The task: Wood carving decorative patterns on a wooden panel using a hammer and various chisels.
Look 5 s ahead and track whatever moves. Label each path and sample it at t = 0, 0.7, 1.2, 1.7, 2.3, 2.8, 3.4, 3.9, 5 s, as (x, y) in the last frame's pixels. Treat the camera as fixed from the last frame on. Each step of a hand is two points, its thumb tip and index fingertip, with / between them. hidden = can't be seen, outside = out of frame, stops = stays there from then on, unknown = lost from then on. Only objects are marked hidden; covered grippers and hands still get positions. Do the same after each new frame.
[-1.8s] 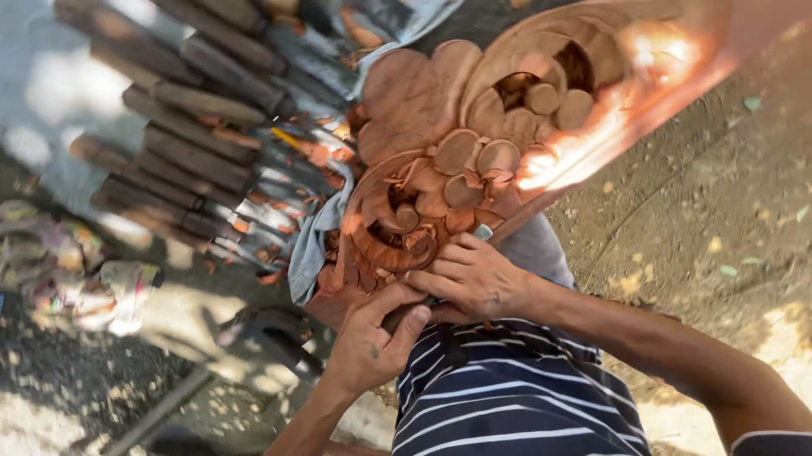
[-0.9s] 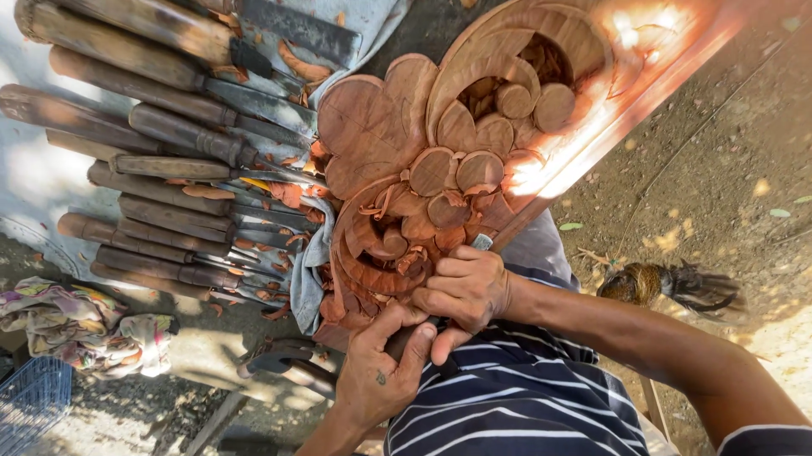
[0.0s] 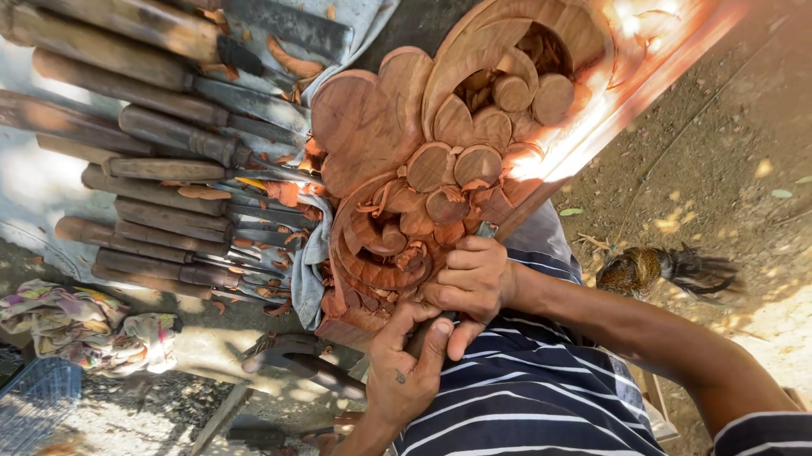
dark-handled chisel with metal ferrule: (434, 324) (363, 355) (340, 358) (429, 359) (393, 373) (321, 331) (303, 313) (432, 292) outside
left hand: (447, 327)/(445, 320) (362, 386)/(355, 361) (346, 394)/(329, 364) (447, 394)/(421, 368) (430, 420)/(388, 404) (332, 385)/(294, 360) (307, 372)/(272, 343) (455, 359)/(405, 341) outside
right hand: (453, 362)/(437, 290) (496, 274)/(493, 234) (504, 289)/(492, 236) (606, 191)/(602, 123) (600, 201)/(603, 119) (634, 147)/(656, 96) (750, 105)/(724, 26) (610, 203)/(582, 158) (674, 223)/(635, 197)

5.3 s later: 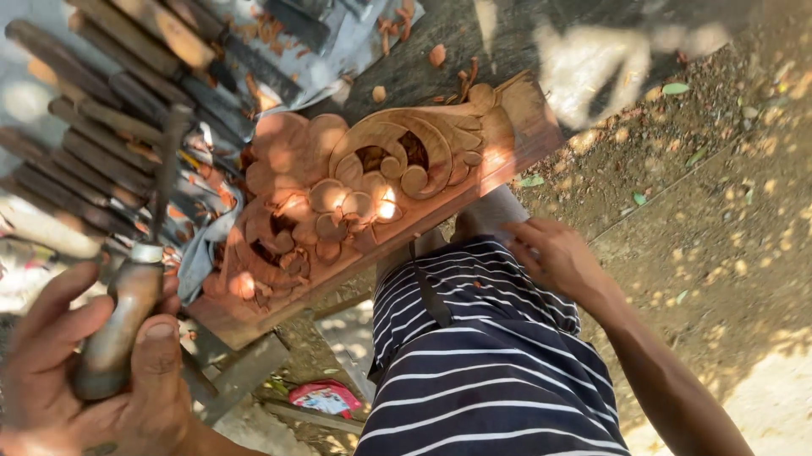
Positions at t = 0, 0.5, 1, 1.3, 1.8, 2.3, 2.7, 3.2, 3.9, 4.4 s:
dark-handled chisel with metal ferrule: (147, 253) outside (623, 58) (611, 69) (608, 74) (594, 95) (615, 75) (607, 83) (610, 82) (614, 82)
left hand: (151, 323)/(103, 322) (551, 44)/outside (616, 77)/(623, 39) (613, 76)/(623, 59) (608, 84)/(618, 52) (610, 92)/(618, 61) (613, 90)/(620, 65) (609, 93)/(615, 61) (606, 93)/(616, 69) (611, 92)/(617, 77)
right hand: (508, 245)/(502, 227) (655, 92)/(647, 55) (647, 75)/(651, 34) (627, 79)/(634, 63) (616, 93)/(621, 76) (589, 123)/(595, 109) (626, 89)/(637, 72) (621, 104)/(627, 87) (605, 102)/(625, 91) (631, 95)/(638, 79)

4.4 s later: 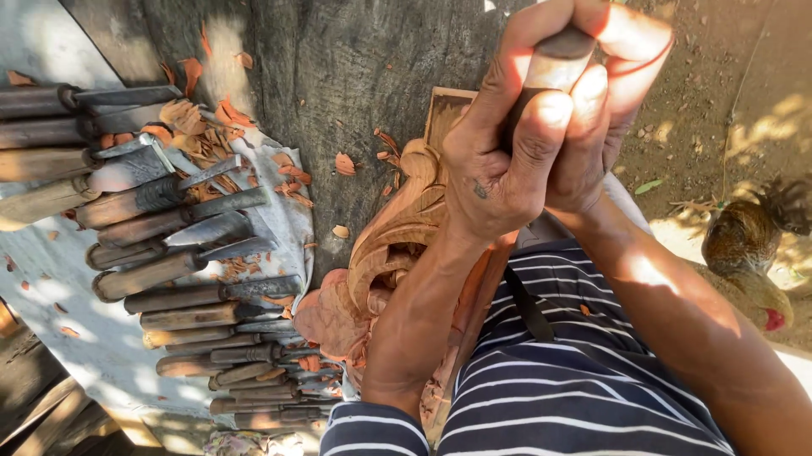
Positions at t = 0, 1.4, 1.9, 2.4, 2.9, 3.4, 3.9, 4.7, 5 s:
dark-handled chisel with metal ferrule: (548, 76) (537, 92) (517, 138) (529, 103) (525, 107) (521, 114) (512, 132) (492, 157) (491, 164)
left hand: (552, 108)/(551, 54) (541, 122)/(521, 75) (528, 143)/(514, 96) (538, 135)/(526, 83) (524, 144)/(513, 95) (521, 149)/(517, 110) (509, 178)/(511, 133) (512, 179)/(519, 147) (497, 210)/(500, 161)
right hand: (588, 81)/(587, 25) (580, 92)/(572, 53) (564, 139)/(556, 93) (556, 117)/(608, 69) (505, 123)/(550, 127) (501, 139)/(535, 130) (500, 147)/(527, 128) (528, 146)/(552, 103) (530, 157)/(542, 119)

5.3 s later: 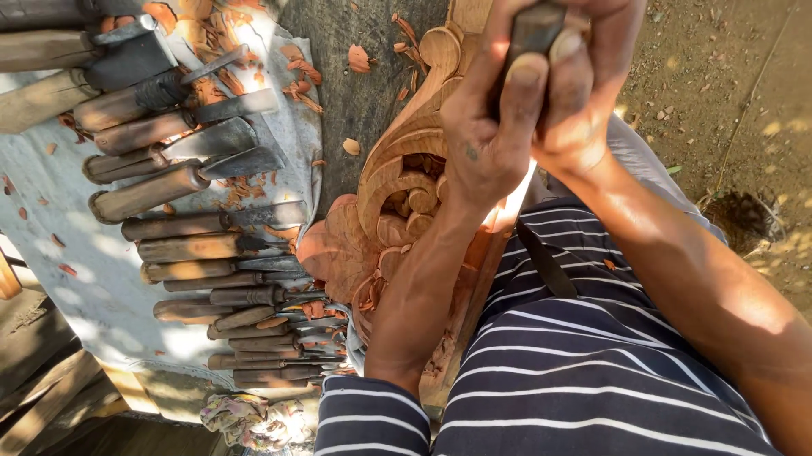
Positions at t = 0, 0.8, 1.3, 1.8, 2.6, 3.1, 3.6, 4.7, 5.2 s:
dark-handled chisel with metal ferrule: (528, 44) (528, 31) (525, 30) (521, 65) (441, 65) (290, 367) (438, 444) (453, 431) (313, 453)
left hand: (527, 71)/(529, 19) (533, 59)/(521, 5) (529, 59)/(525, 9) (521, 93)/(511, 52) (430, 122)/(419, 40) (209, 391)/(198, 331) outside/(351, 434) (422, 439)/(392, 418) outside
right hand: (558, 49)/outside (574, 30)/(561, 10) (555, 49)/outside (550, 69)/(547, 23) (566, 57)/outside (504, 341)/(474, 309) (575, 209)/(517, 151) (587, 190)/(519, 121) (563, 189)/(535, 93)

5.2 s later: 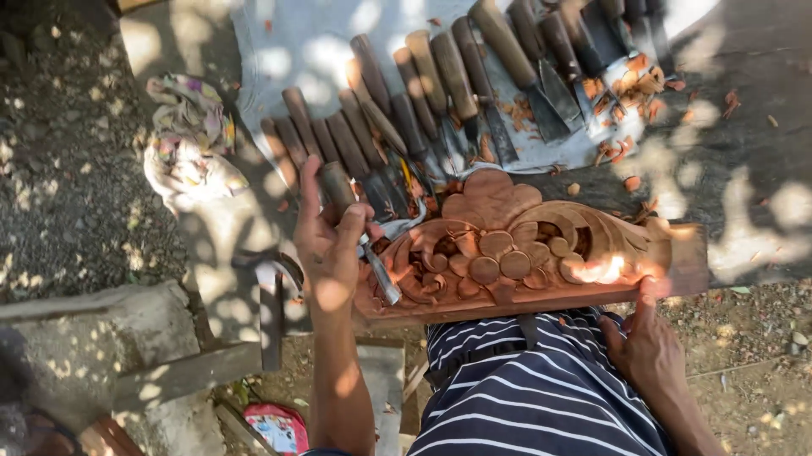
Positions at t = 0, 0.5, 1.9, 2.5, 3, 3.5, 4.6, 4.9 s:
dark-handled chisel with metal ferrule: (359, 234) (333, 185) hidden (276, 128) (288, 146) stops
left hand: (355, 209)/(312, 162) (365, 168)/(322, 124) (260, 272)/(239, 267) (287, 120)/(273, 105) (407, 259)/(389, 223) (350, 374)/(344, 359) (479, 363)/(469, 341) (291, 336)/(252, 336)
right hand: (601, 321)/(651, 282) (601, 306)/(649, 263) (607, 306)/(648, 289) (600, 302)/(654, 268) (597, 298)/(608, 263) (467, 396)/(439, 364) (626, 361)/(607, 345) (584, 358)/(565, 332)

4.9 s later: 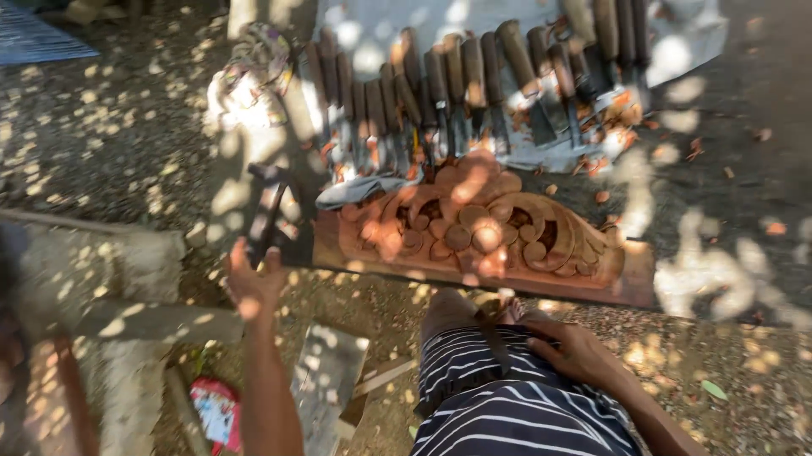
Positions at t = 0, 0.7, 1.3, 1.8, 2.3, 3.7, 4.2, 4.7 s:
claw hammer with dark handle: (265, 215) (166, 221) (235, 222) (204, 228) (260, 198) (163, 239) (178, 254) (246, 244)
left hand: (278, 249)/(245, 239) (201, 209)/(202, 217) (234, 199)/(238, 206) (225, 186)/(232, 191) (252, 185)/(258, 195) (175, 220)/(168, 224) (219, 226)/(214, 223) (245, 209)/(246, 217)
right hand: (530, 342)/(520, 321) (431, 273)/(438, 263) (553, 122)/(556, 114) (550, 131)/(557, 125) unknown

